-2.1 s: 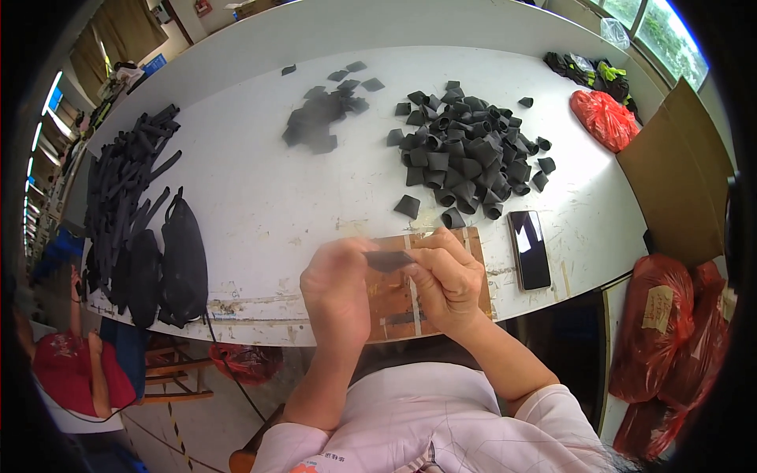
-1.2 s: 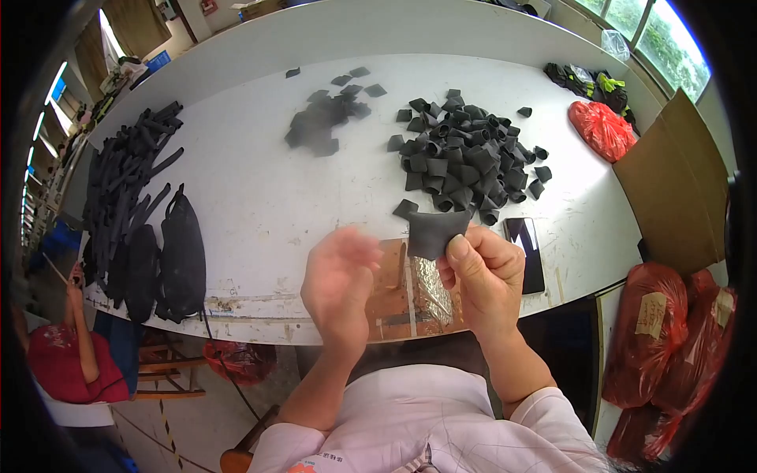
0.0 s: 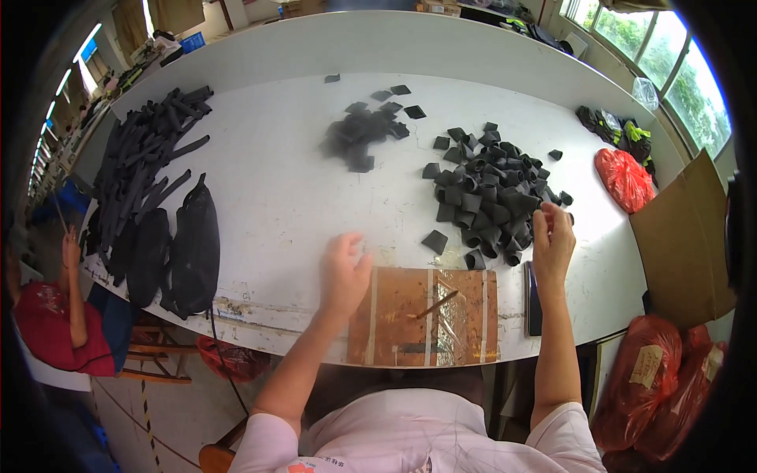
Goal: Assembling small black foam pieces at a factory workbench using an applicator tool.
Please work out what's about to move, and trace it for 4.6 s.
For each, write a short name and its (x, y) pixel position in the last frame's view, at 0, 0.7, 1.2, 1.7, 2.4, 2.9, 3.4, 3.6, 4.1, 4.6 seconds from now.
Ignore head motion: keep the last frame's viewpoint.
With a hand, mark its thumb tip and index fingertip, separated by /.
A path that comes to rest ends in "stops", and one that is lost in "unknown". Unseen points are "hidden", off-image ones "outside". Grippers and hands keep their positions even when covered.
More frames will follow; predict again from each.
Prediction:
pile of flat black fabric pieces: (362, 134) (362, 141) (317, 208) (305, 210) (299, 205) (297, 205) (297, 205) (297, 205) (297, 205) (297, 235)
small black fabric square: (332, 78) (332, 78) (332, 78) (332, 78) (332, 78) (332, 78) (386, 84) (424, 112) (304, 143) hidden
small black fabric square: (381, 96) (381, 96) (381, 96) (381, 96) (374, 95) (302, 171) (302, 171) (302, 171) (300, 158) hidden
small black fabric square: (400, 90) (400, 90) (400, 90) (400, 90) (391, 89) (325, 137) (325, 137) (325, 137) hidden hidden
left hand: (371, 254)/(365, 244) (395, 151)/(391, 125) (354, 226)/(350, 196) (353, 226)/(346, 197) (358, 230)/(350, 201) (359, 233)/(351, 204) (358, 231)/(349, 201) (361, 223)/(352, 197) (329, 190)/(297, 167) (311, 208)/(302, 194)
right hand: (534, 217)/(537, 213) (442, 260)/(451, 254) (448, 260)/(455, 256) (429, 111)/(447, 105) (378, 98)/(401, 91) (328, 96)/(336, 82) (390, 88)/(392, 89) (425, 111)/(427, 111) (318, 149)/(320, 145) (309, 202)/(310, 197)

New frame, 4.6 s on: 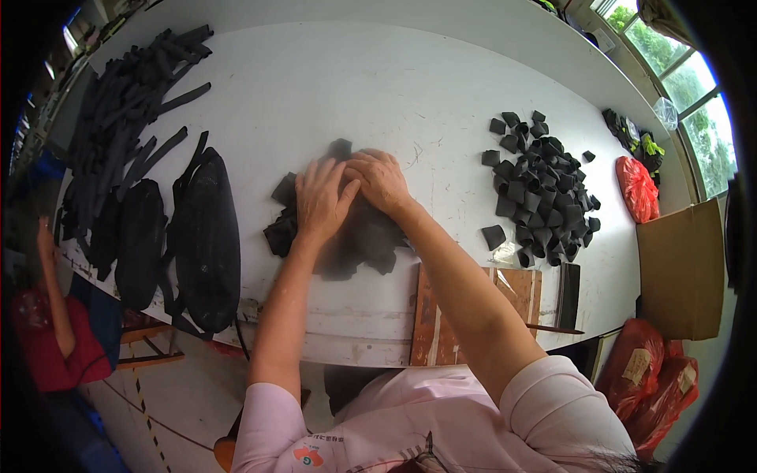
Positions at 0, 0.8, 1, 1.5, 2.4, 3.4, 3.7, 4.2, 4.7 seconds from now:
pile of flat black fabric pieces: (343, 219) (371, 299) (388, 299) stops
black fabric sleeve piece: hidden hidden (402, 222) (459, 316) (469, 327) (551, 328) (530, 317) (532, 314) (547, 322)
left hand: (358, 183)/(342, 164) (396, 228)/(391, 207) (405, 224)/(400, 215) (446, 307)/(444, 305) (460, 334)/(457, 332) (532, 317)/(552, 306) (515, 308)/(525, 298) (530, 316)/(530, 292) (533, 320)/(538, 312)
right hand: (351, 174)/(349, 166) (449, 306)/(447, 295) (465, 346)/(463, 339) (473, 342)/(473, 330) (485, 332)/(495, 322) (576, 307)/(559, 324) (549, 303)/(534, 321) (539, 302)/(526, 317) (544, 333)/(561, 317)

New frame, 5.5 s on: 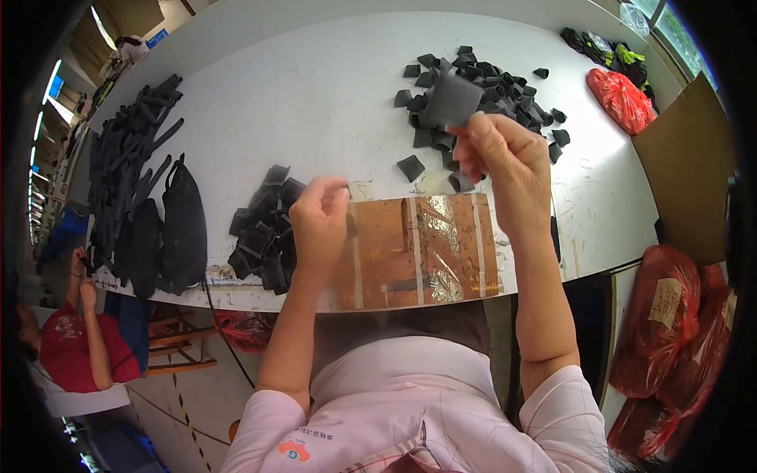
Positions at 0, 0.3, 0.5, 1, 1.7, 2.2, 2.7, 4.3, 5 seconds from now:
black fabric sleeve piece: hidden hidden (344, 190) (416, 268) (408, 264) (402, 262) (392, 210) (405, 208) hidden
left hand: (348, 194)/(344, 184) (344, 196)/(335, 191) (343, 193)/(342, 192) (396, 284)/(395, 269) (404, 270)/(401, 268) (386, 266)/(386, 247) (362, 213)/(374, 187) (396, 209)/(402, 192) (376, 262)/(383, 254)
right hand: (465, 132)/(454, 144) (449, 229)/(438, 243) (418, 262)/(414, 273) (426, 249)/(419, 256) (414, 269)/(423, 252) (411, 256)/(411, 260) (410, 178)/(414, 213) (411, 224)/(418, 218) (406, 254)/(397, 270)

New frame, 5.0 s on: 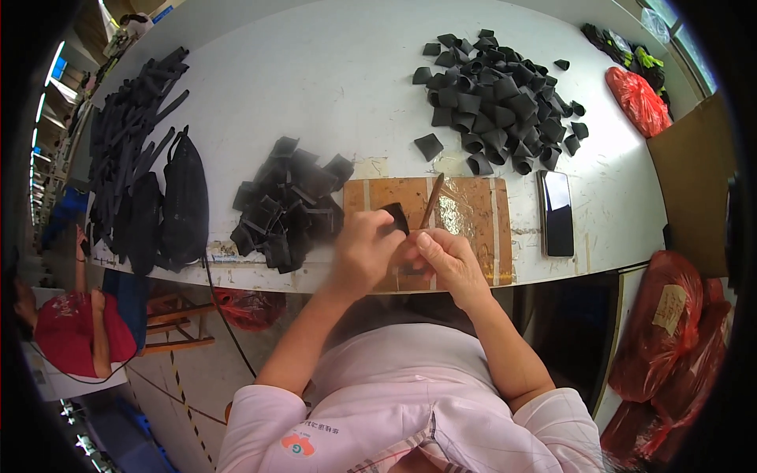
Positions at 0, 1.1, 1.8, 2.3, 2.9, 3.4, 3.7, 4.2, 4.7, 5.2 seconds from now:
black fabric sleeve piece: (394, 219) (409, 233) (425, 219) (429, 195) (412, 195) (417, 186) (418, 189) (533, 56) hidden hidden
black fabric sleeve piece: hidden hidden hidden hidden hidden hidden hidden hidden (368, 172) (373, 236)
left hand: (387, 242)/(396, 234) (407, 247)/(406, 245) (394, 211)/(401, 191) (415, 181)/(411, 143) (372, 186)/(377, 179) (401, 185)/(406, 172) (400, 190)/(404, 180) (361, 169)/(352, 165) (373, 191)/(375, 185) (373, 254)/(365, 230)
right hand: (420, 236)/(409, 252) (415, 253)/(422, 245) (445, 190)/(440, 223) (439, 183)/(446, 171) (425, 203)/(433, 191) (427, 204)/(435, 187) (424, 207)/(426, 190) (542, 92)/(510, 114) (424, 252)/(421, 267) (392, 244)/(392, 248)

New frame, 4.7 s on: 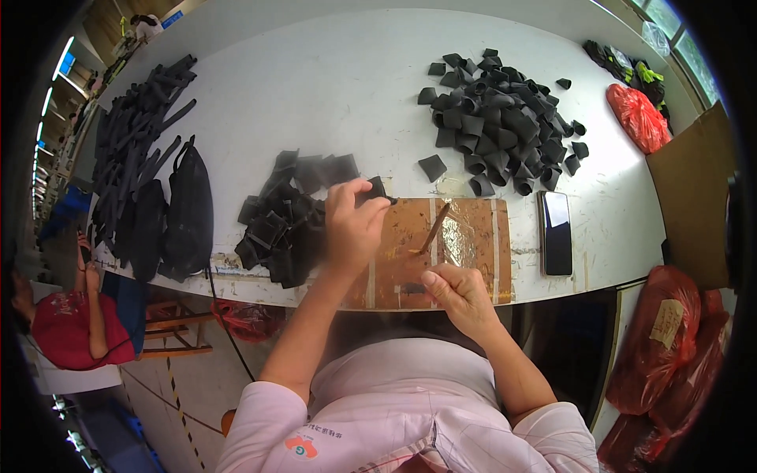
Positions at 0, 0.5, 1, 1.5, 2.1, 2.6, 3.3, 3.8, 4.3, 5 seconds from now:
black fabric sleeve piece: (374, 192) (378, 254) (404, 259) (402, 261) (414, 257) (421, 264) (441, 218) (419, 218) (427, 210) hidden
left hand: (378, 209)/(381, 204) (377, 272)/(370, 249) (349, 240)/(340, 224) (395, 267)/(397, 267) (398, 265)/(394, 256) (405, 261)/(402, 238) (441, 215)/(439, 191) (382, 211)/(393, 202) (408, 212)/(418, 214) (355, 164)/(346, 159)
right hand: (428, 271)/(424, 286) (396, 262)/(396, 266) (414, 265)/(417, 259) (417, 283)/(417, 269) (425, 267)/(426, 258) (440, 252)/(438, 272) (430, 232)/(452, 194) (431, 228)/(442, 219) (441, 224)/(441, 215) (461, 239)/(446, 251)

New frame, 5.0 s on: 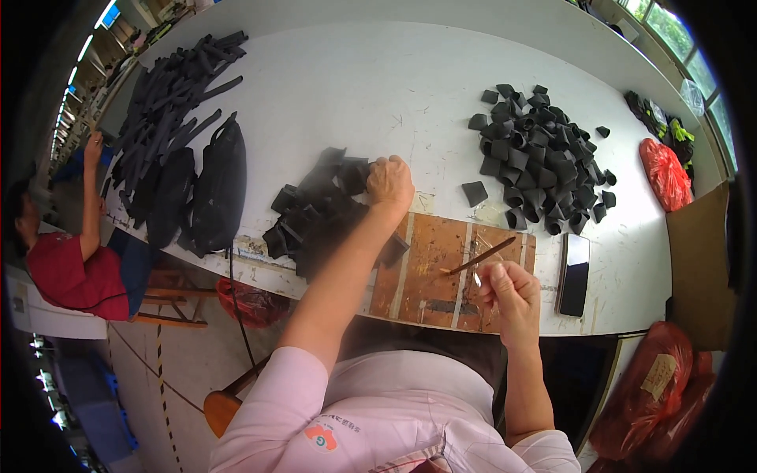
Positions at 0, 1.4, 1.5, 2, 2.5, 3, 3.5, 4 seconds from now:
black fabric sleeve piece: (376, 173) (460, 304) (463, 294) (458, 290) (494, 243) (510, 246) (480, 241) (586, 146)
left hand: (399, 174)/(391, 168) (445, 305)/(444, 302) (452, 305)/(448, 301) (439, 286)/(440, 274) (451, 232)/(470, 209) (486, 230)/(498, 213) (443, 232)/(456, 221) (405, 190)/(399, 179)
right hand: (498, 266)/(481, 274) (463, 297)/(480, 283) (451, 307)/(467, 292) (459, 282)/(457, 282) (513, 218)/(500, 245) (490, 260)/(512, 225) (482, 253)/(495, 246) (580, 188)/(558, 189)

